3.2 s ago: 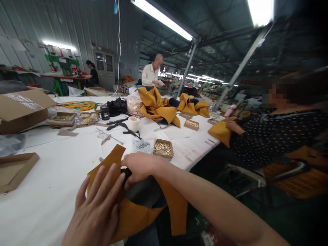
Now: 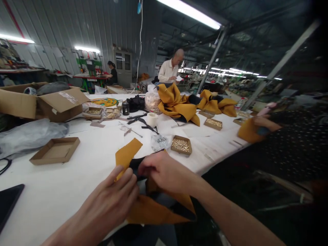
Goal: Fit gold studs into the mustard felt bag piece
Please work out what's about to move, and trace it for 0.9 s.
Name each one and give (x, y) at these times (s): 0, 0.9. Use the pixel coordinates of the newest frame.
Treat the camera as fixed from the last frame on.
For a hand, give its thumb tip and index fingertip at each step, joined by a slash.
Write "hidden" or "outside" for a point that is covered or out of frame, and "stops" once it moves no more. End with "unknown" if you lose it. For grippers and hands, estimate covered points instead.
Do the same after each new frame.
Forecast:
mustard felt bag piece: (149, 197) (138, 183)
left hand: (136, 192)/(134, 190) (124, 191)/(110, 197)
right hand: (148, 171)/(138, 175) (139, 170)/(136, 167)

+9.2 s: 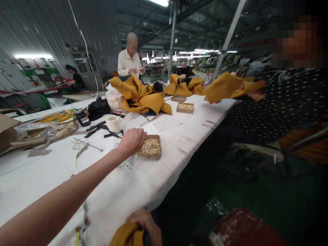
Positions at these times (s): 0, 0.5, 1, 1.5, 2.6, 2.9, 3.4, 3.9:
mustard felt bag piece: (128, 236) outside outside outside outside outside outside outside
left hand: (146, 133)/(142, 138) outside outside outside outside outside outside unknown
right hand: (137, 224)/(130, 227) outside outside outside unknown

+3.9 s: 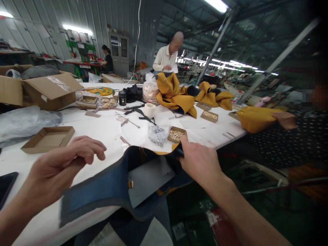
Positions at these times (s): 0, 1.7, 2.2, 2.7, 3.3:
mustard felt bag piece: (138, 183) (150, 173) (142, 170) (156, 182) (150, 184)
right hand: (181, 154)/(183, 145) (195, 175)/(187, 155) (183, 134)/(180, 141) (154, 131)/(158, 133) (159, 127)/(159, 128)

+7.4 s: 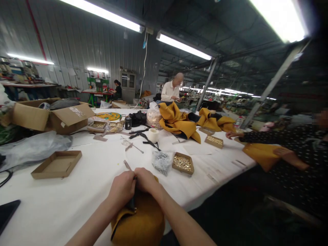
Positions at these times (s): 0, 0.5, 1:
mustard felt bag piece: (139, 219) (136, 219) (137, 231)
left hand: (132, 181)/(135, 182) (126, 166)/(124, 173) (137, 193)/(138, 192)
right hand: (136, 180)/(135, 181) (137, 180)/(131, 178) (143, 188)/(137, 188)

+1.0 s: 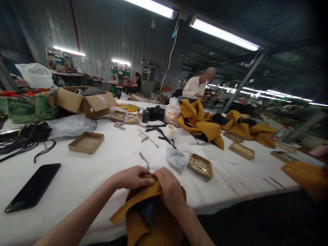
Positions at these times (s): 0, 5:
mustard felt bag piece: (151, 215) outside
left hand: (154, 182)/(154, 181) outside
right hand: (159, 180)/(153, 178) outside

